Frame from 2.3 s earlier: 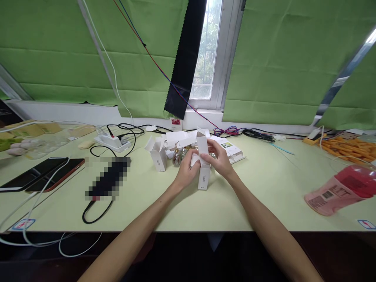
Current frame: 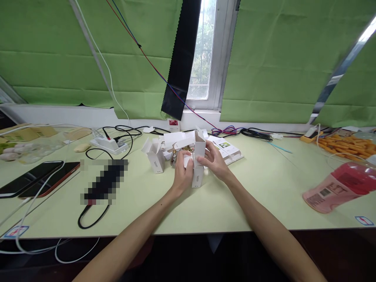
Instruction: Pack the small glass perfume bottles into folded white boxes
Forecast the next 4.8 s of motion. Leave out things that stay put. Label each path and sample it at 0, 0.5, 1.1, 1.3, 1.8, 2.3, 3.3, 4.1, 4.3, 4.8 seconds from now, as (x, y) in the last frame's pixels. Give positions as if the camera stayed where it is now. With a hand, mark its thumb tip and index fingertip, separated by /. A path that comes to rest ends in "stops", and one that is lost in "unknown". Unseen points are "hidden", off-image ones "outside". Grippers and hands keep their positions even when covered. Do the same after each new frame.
right hand: (196, 158)/(198, 142) (196, 158)/(197, 145) (197, 158)/(198, 143) (198, 158)/(199, 142) (199, 157)/(200, 142) (199, 158)/(201, 141) (197, 160)/(199, 144) (194, 162)/(196, 145) stops

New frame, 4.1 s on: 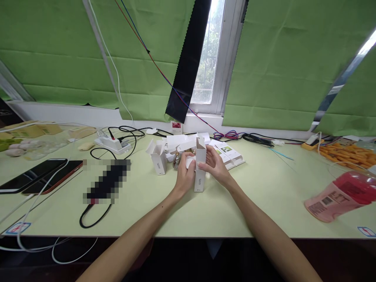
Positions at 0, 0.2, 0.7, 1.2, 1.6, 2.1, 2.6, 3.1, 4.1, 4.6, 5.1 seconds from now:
left hand: (194, 159)/(194, 157) (193, 158)/(195, 156) (191, 156)/(194, 155) (190, 156)/(195, 154) (193, 157)/(196, 151) (197, 158)/(197, 154) (199, 159)/(198, 154) (200, 159)/(196, 153) (202, 161)/(198, 152) stops
right hand: (198, 165)/(200, 148) (197, 165)/(199, 148) (196, 167)/(199, 148) (195, 168)/(198, 148) (194, 169)/(197, 148) (196, 167)/(197, 148) (197, 168)/(197, 148) (198, 167)/(196, 146) (205, 162)/(201, 140) stops

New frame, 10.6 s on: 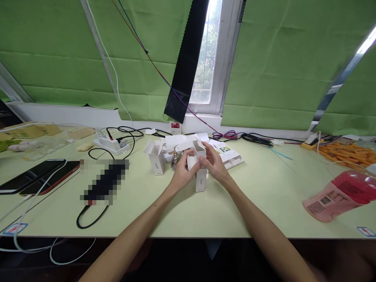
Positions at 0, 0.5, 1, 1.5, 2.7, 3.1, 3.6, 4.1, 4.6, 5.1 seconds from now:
left hand: (201, 160)/(197, 153) (201, 160)/(198, 153) (202, 160)/(199, 154) (201, 159)/(198, 154) (206, 165)/(199, 152) (209, 168)/(201, 152) stops

